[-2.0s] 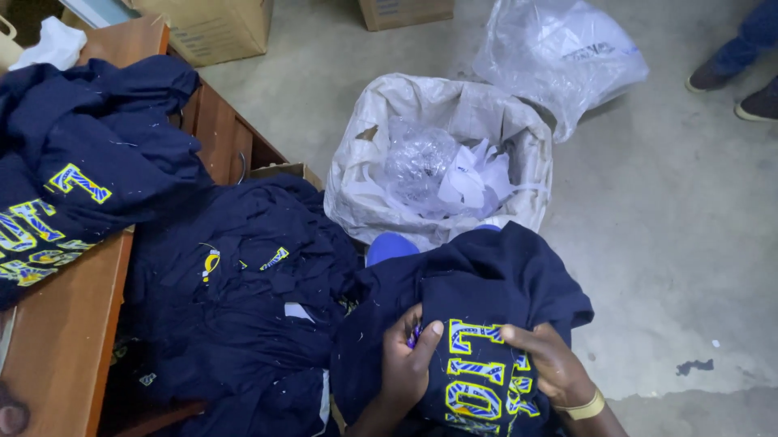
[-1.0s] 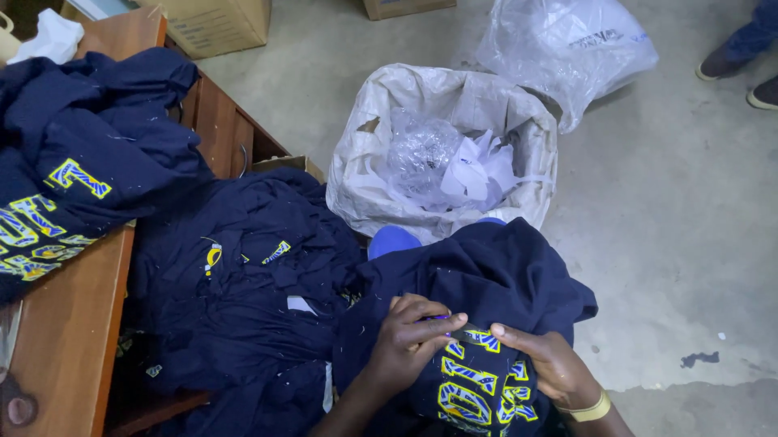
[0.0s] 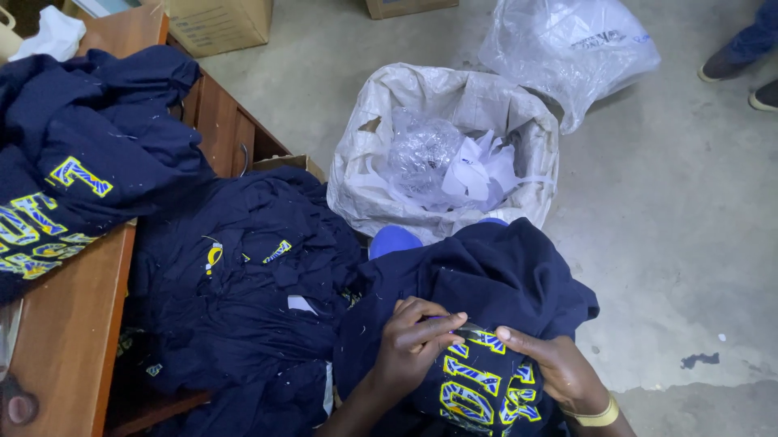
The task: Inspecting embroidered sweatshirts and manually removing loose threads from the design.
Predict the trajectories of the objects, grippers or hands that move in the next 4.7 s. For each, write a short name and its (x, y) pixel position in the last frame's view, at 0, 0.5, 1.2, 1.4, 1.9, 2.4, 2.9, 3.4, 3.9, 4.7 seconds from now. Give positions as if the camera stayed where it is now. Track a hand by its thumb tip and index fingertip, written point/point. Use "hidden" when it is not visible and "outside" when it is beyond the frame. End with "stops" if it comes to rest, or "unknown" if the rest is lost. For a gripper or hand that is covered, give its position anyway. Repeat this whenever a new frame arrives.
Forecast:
purple thread snips: (455, 327) (453, 326) (463, 348) (462, 346) (462, 348) (465, 343) (466, 342) (458, 344) (456, 339) (439, 344)
left hand: (458, 339)/(463, 318) (459, 340)/(464, 318) (476, 354)/(468, 328) (476, 353)/(469, 326) (474, 353)/(467, 332) (471, 349)/(468, 330) (472, 349)/(469, 330) (467, 354)/(467, 334) (465, 356)/(473, 343) (447, 357)/(448, 336)
right hand: (508, 332)/(493, 340) (507, 335)/(495, 345) (511, 327)/(493, 335) (512, 324)/(491, 334) (512, 323)/(491, 334) (511, 325)/(493, 335) (512, 325)/(493, 336) (518, 322)/(492, 332) (508, 330)/(486, 344) (528, 318)/(499, 318)

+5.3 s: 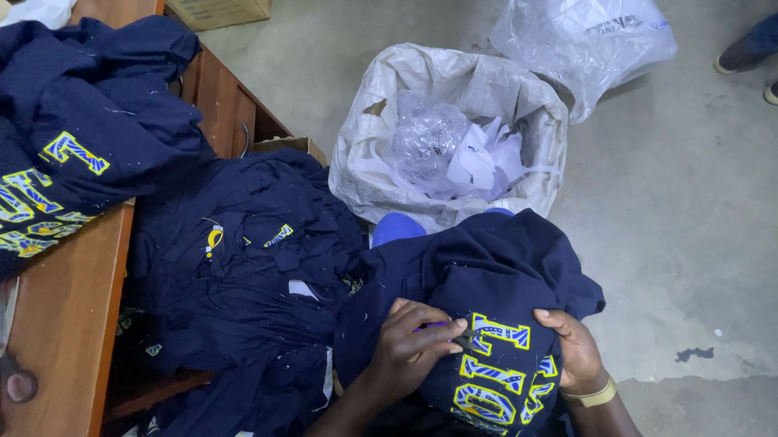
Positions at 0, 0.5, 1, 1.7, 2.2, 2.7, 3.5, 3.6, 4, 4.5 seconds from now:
purple thread snips: (452, 334) (453, 333) (458, 350) (452, 351) (464, 338) (468, 344) (460, 345) (463, 344) (463, 343) (475, 349)
left hand: (460, 349)/(464, 331) (461, 349)/(466, 333) (468, 359)/(454, 334) (461, 357)/(447, 334) (469, 350)/(459, 327) (472, 354)/(469, 329) (470, 358)/(471, 339) (469, 354)/(468, 335) (467, 349)/(470, 336) (475, 358)/(478, 340)
right hand: (540, 313)/(511, 307) (537, 313)/(509, 306) (544, 335)/(532, 318) (551, 315)/(523, 302) (555, 304)/(523, 292) (530, 320)/(507, 321) (534, 318)/(510, 320) (535, 319)/(511, 319) (534, 320)/(512, 321) (514, 324)/(503, 315)

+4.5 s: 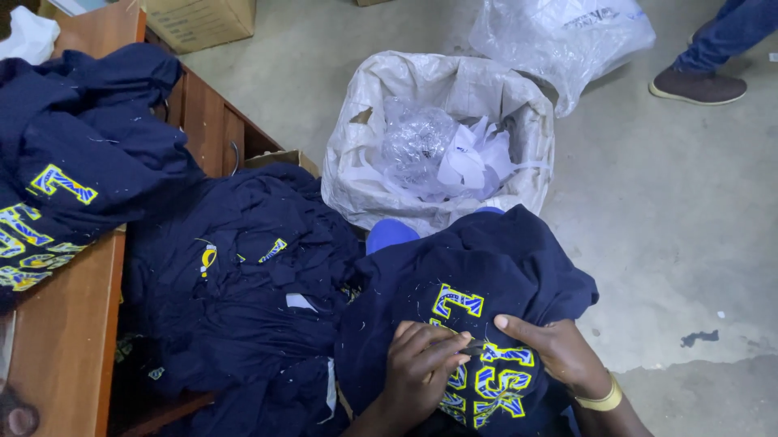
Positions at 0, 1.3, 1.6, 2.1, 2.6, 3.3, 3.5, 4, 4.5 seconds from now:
purple thread snips: (466, 350) (455, 347) (453, 345) (456, 350) (458, 352) (444, 341) (451, 344) (462, 347) (463, 350)
left hand: (466, 359)/(468, 340) (458, 359)/(463, 341) (456, 357)/(459, 340) (463, 362)/(466, 340) (464, 358)/(468, 345) (456, 343)/(452, 318) (463, 351)/(462, 325) (464, 359)/(462, 336) (465, 358)/(466, 343)
right hand: (504, 322)/(493, 313) (497, 326)/(490, 314) (498, 328)/(490, 318) (497, 327)/(489, 317) (498, 328)/(491, 320) (512, 380)/(482, 354) (507, 349)/(492, 326) (509, 350)/(495, 323) (505, 348)/(494, 317)

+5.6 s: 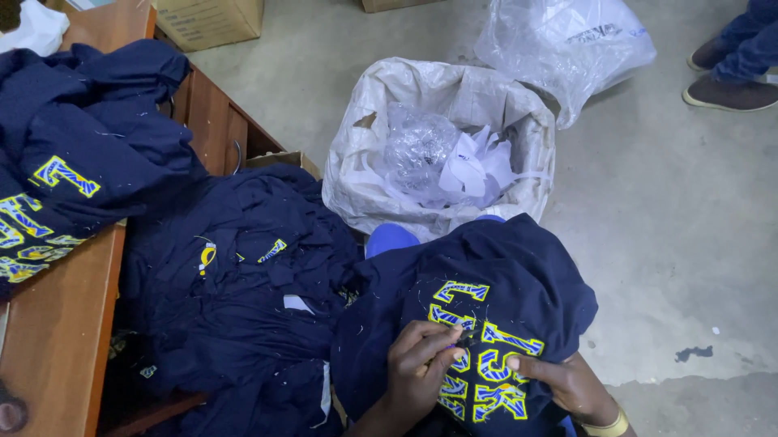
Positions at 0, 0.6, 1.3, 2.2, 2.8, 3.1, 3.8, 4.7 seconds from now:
purple thread snips: (459, 341) (453, 366) (451, 353) (468, 359) (463, 357) (460, 347) (466, 368) (480, 362)
left hand: (461, 352)/(459, 330) (469, 373)/(454, 348) (463, 356)/(451, 334) (473, 367)/(468, 346) (468, 366)/(465, 343) (460, 359)/(465, 336) (478, 379)/(471, 353) (484, 373)/(477, 354)
right hand: (509, 361)/(498, 328) (511, 346)/(501, 323) (507, 363)/(500, 339) (513, 341)/(503, 318) (508, 327)/(499, 311) (507, 333)/(498, 323) (505, 323)/(498, 308) (502, 323)/(491, 321)

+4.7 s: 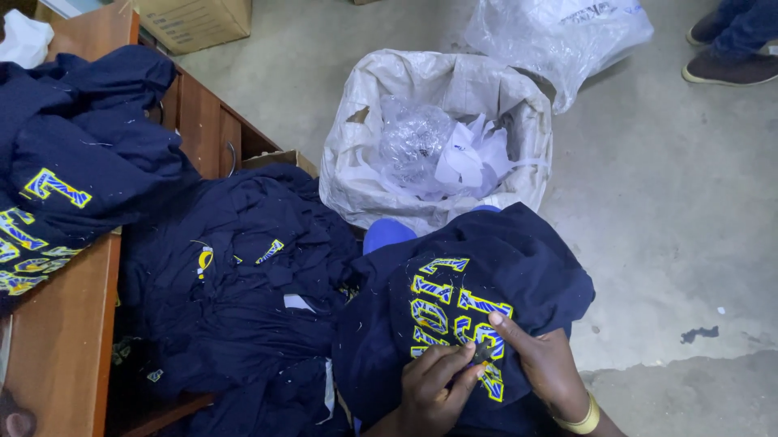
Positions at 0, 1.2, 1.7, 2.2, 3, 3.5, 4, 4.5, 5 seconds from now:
purple thread snips: (475, 358) (466, 361) (458, 362) (471, 361) (478, 355) (474, 357) (473, 356) (470, 348) (463, 348)
right hand: (498, 318)/(486, 316) (499, 319)/(489, 306) (512, 324)/(499, 304) (505, 307)/(494, 308) (507, 305)/(492, 307) (509, 302)/(496, 309) (508, 301)/(491, 305) (503, 302)/(486, 304) (500, 308)/(493, 302)

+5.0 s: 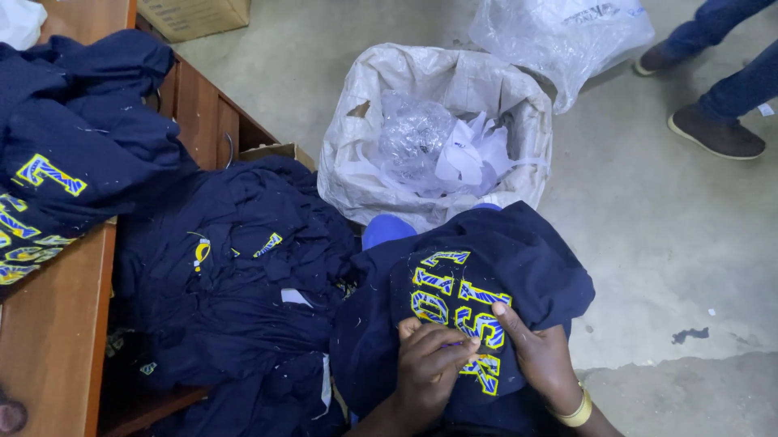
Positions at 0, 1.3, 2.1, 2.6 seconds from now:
purple thread snips: (463, 347) (474, 328) (458, 329) (469, 334)
left hand: (477, 354)/(480, 349) (478, 338)/(474, 316) (471, 336)/(468, 309) (480, 340)/(478, 318)
right hand: (501, 307)/(493, 301) (508, 327)/(505, 309) (523, 311)/(499, 314) (518, 312)/(499, 299)

